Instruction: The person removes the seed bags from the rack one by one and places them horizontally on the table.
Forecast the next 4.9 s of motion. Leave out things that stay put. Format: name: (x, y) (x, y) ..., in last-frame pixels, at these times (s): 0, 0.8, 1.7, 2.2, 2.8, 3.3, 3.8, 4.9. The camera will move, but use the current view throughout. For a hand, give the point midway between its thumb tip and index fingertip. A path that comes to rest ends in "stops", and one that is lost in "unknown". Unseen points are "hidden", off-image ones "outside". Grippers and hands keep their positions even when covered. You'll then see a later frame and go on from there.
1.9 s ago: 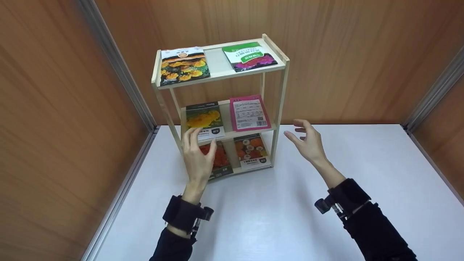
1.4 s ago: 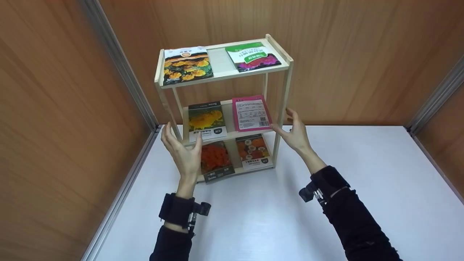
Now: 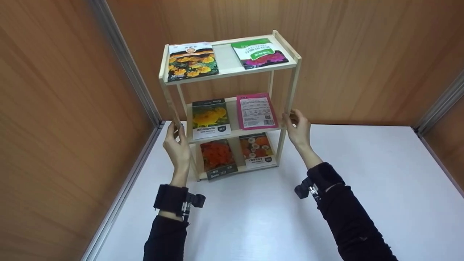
left hand: (177, 124) (176, 124) (175, 125) (175, 125) (176, 125) (188, 149) (202, 168) (184, 90)
right hand: (281, 113) (281, 113) (282, 114) (282, 113) (282, 114) (284, 130) (265, 145) (214, 74)

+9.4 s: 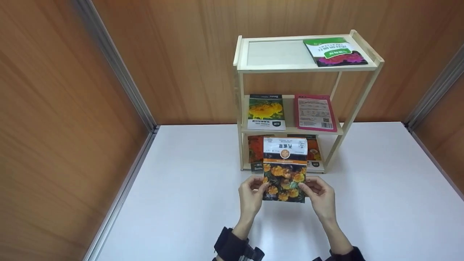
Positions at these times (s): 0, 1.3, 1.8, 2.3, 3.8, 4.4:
orange marigold seed bag: (285, 170) (285, 174) (284, 176) (287, 187) (273, 178) (277, 186)
left hand: (263, 181) (275, 194) (271, 195) (266, 200) (266, 190) (263, 192)
right hand: (299, 182) (295, 191) (294, 184) (309, 179) (292, 188) (306, 186)

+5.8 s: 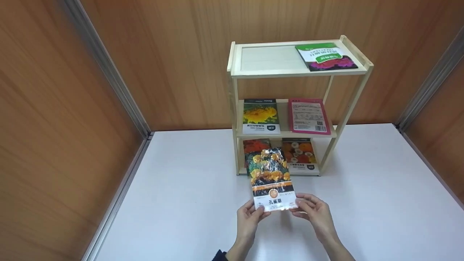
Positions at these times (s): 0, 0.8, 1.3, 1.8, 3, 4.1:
orange marigold seed bag: (271, 181) (261, 195) (236, 205) (215, 201) (196, 200) (203, 210)
left hand: (259, 202) (244, 214) (218, 225) (194, 221) (174, 219) (228, 203)
right hand: (294, 197) (279, 211) (252, 221) (227, 217) (208, 217) (242, 215)

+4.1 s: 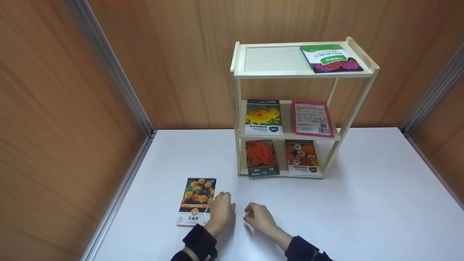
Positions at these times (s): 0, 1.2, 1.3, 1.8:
left hand: (228, 203) (279, 164) (282, 155) (297, 102)
right hand: (242, 215) (314, 162) (319, 153) (344, 83)

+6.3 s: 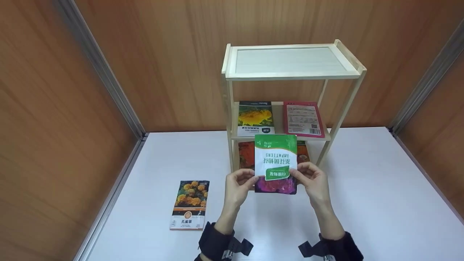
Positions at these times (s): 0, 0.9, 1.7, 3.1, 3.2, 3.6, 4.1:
green and white impatiens seed bag: (276, 164) (270, 192) (273, 184) (271, 200) (271, 200) (269, 189) (258, 183)
left hand: (254, 176) (250, 201) (260, 199) (252, 210) (252, 209) (251, 197) (260, 197)
right hand: (290, 170) (281, 196) (283, 192) (294, 196) (293, 198) (289, 196) (278, 195)

